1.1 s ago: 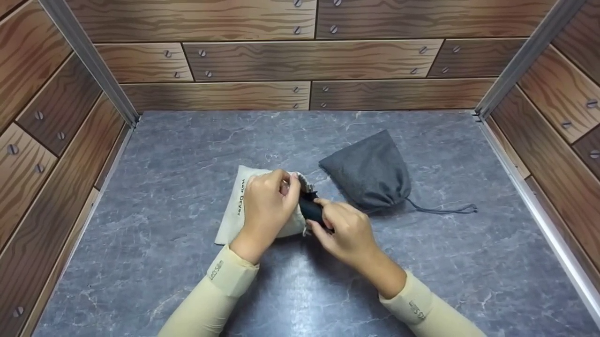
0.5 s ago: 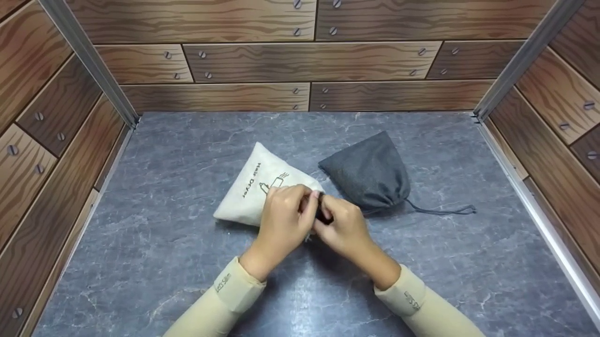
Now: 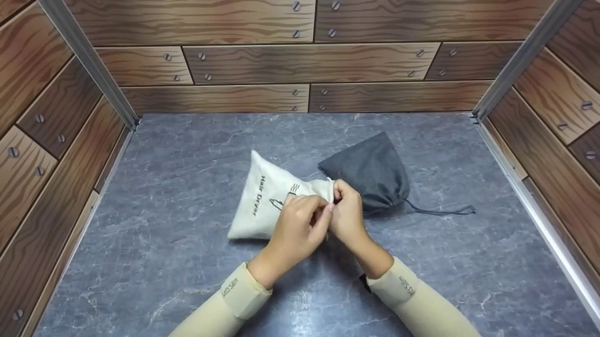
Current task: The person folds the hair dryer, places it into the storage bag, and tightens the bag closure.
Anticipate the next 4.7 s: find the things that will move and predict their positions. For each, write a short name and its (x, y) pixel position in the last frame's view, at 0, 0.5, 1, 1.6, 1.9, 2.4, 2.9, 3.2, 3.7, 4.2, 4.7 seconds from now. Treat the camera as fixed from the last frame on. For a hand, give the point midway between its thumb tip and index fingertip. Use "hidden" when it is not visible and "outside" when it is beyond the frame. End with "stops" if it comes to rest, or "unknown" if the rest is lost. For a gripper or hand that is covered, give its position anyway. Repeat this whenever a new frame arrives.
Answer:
cream drawstring bag with hair dryer print: (275, 199) (279, 205) (271, 203) (265, 201) (264, 201) (263, 203) (262, 204) (268, 202) (282, 197) (283, 197) (288, 196)
left hand: (338, 213) (336, 206) (321, 192) (321, 195) (320, 198) (322, 205) (327, 208) (334, 219) (316, 242) (305, 245) (310, 240)
right hand: (340, 206) (333, 200) (322, 204) (320, 209) (334, 189) (319, 205) (321, 218) (333, 206) (348, 197) (355, 197) (364, 196)

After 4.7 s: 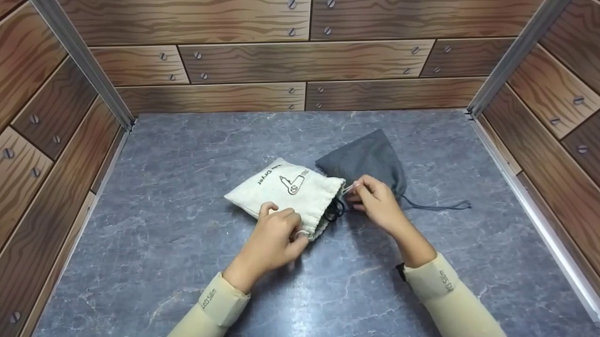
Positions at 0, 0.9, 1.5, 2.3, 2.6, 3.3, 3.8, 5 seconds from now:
cream drawstring bag with hair dryer print: (286, 194) (291, 190) (296, 191) (311, 186) (317, 188) (321, 190) (321, 197) (319, 198)
black folded hair dryer: hidden (324, 218) (321, 203) (323, 187) (325, 183) hidden hidden hidden
left hand: (308, 237) (312, 229) (297, 210) (272, 196) (267, 193) (247, 187) (243, 204) (231, 242)
right hand: (361, 192) (365, 195) (379, 188) (410, 179) (423, 173) (436, 174) (432, 202) (432, 238)

